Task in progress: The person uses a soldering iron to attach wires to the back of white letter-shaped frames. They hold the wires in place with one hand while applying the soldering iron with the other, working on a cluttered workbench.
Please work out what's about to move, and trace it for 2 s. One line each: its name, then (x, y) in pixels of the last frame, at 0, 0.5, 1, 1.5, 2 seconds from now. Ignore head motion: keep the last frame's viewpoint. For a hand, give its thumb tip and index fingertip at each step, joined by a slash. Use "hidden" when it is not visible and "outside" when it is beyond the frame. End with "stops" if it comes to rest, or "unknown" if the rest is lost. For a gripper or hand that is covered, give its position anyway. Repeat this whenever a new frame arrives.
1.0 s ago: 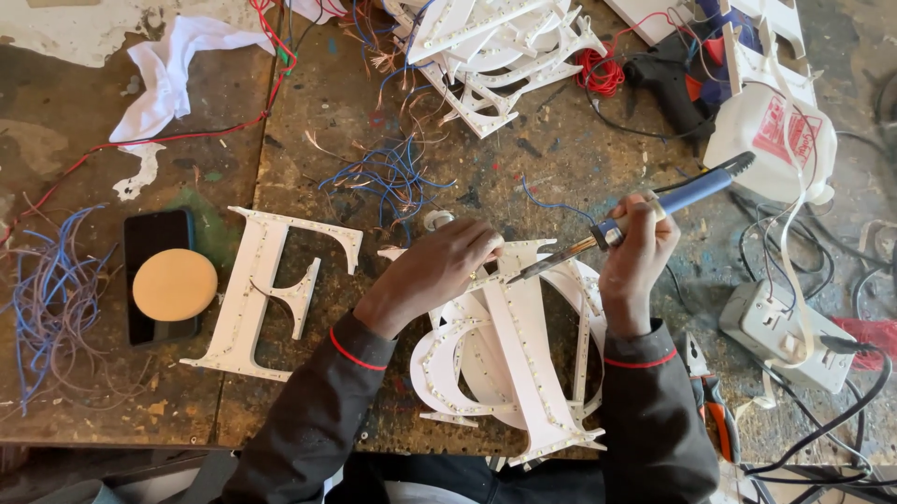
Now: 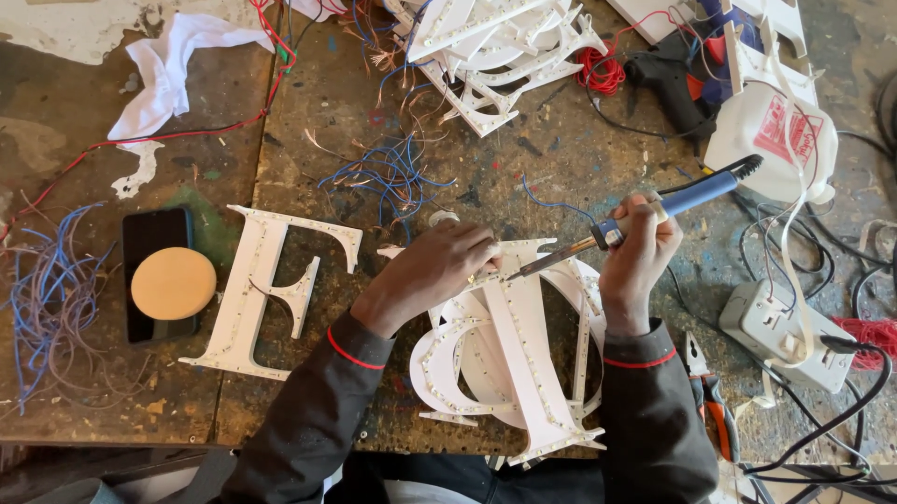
left hand: (479, 262)/(494, 253) (478, 259)/(490, 248) (480, 273)/(478, 274) stops

